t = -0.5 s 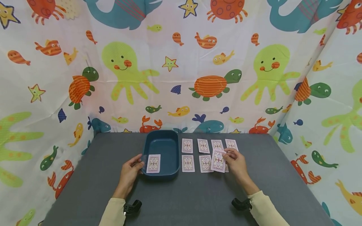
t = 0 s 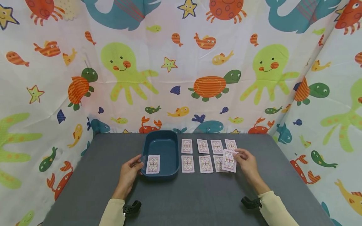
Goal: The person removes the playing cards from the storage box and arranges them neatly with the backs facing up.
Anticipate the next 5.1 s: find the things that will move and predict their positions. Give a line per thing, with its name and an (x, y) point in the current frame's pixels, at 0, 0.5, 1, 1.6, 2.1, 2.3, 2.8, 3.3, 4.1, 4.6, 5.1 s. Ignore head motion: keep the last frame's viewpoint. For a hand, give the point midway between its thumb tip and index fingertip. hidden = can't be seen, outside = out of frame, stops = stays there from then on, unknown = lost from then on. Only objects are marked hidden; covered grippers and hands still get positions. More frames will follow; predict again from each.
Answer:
pink-backed playing card: (229, 161) (235, 162) stops
right hand: (234, 152) (240, 153) (240, 155) (240, 157) (240, 157) (240, 154) (231, 147) (210, 145) (180, 147) (169, 147) (162, 146)

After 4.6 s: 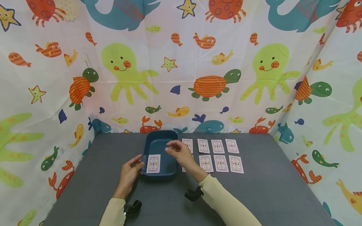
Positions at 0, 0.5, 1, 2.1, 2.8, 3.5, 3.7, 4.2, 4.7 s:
pink-backed playing card: (153, 163) (153, 163) (153, 163) (153, 163) (153, 163) (154, 162) (154, 160) (154, 157) (155, 152)
right hand: (168, 147) (162, 145) (158, 146) (157, 155) (158, 159) (160, 156) (160, 153) (159, 148) (161, 143)

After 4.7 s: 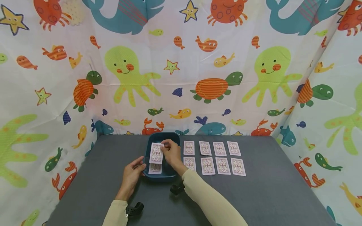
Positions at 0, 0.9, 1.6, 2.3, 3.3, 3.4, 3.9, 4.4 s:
pink-backed playing card: (157, 153) (169, 155) (189, 163) (193, 178) (191, 185) (191, 185) (190, 184) (192, 187)
right hand: (163, 145) (176, 145) (196, 154) (198, 168) (196, 176) (196, 177) (195, 176) (197, 172)

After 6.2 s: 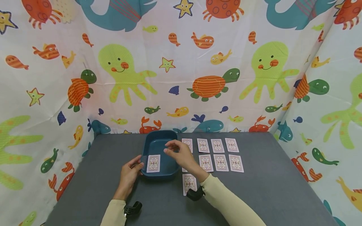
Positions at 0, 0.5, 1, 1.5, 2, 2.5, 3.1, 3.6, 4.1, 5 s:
pink-backed playing card: (153, 163) (153, 163) (153, 163) (153, 163) (153, 163) (153, 163) (153, 163) (154, 160) (153, 158) (152, 148)
right hand: (167, 148) (160, 149) (157, 150) (156, 152) (157, 156) (158, 158) (160, 160) (159, 154) (158, 150) (159, 140)

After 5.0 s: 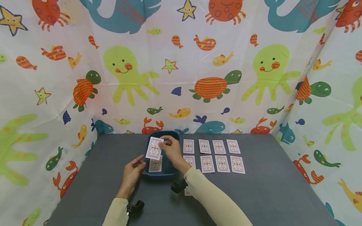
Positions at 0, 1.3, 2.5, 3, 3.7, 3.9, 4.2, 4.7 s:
pink-backed playing card: (154, 148) (187, 163) (208, 175) (209, 182) stops
right hand: (161, 140) (191, 154) (212, 168) (213, 173) (214, 175) (214, 175) (214, 174) (210, 163)

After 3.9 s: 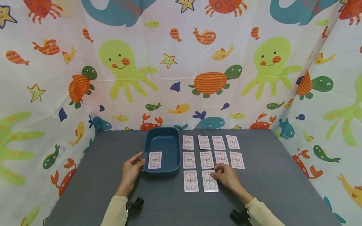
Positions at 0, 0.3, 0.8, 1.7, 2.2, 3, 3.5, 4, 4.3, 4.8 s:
right hand: (214, 171) (214, 170) (209, 160) (187, 147) (170, 146) (159, 147) (158, 150) (159, 154) (160, 155) (160, 158)

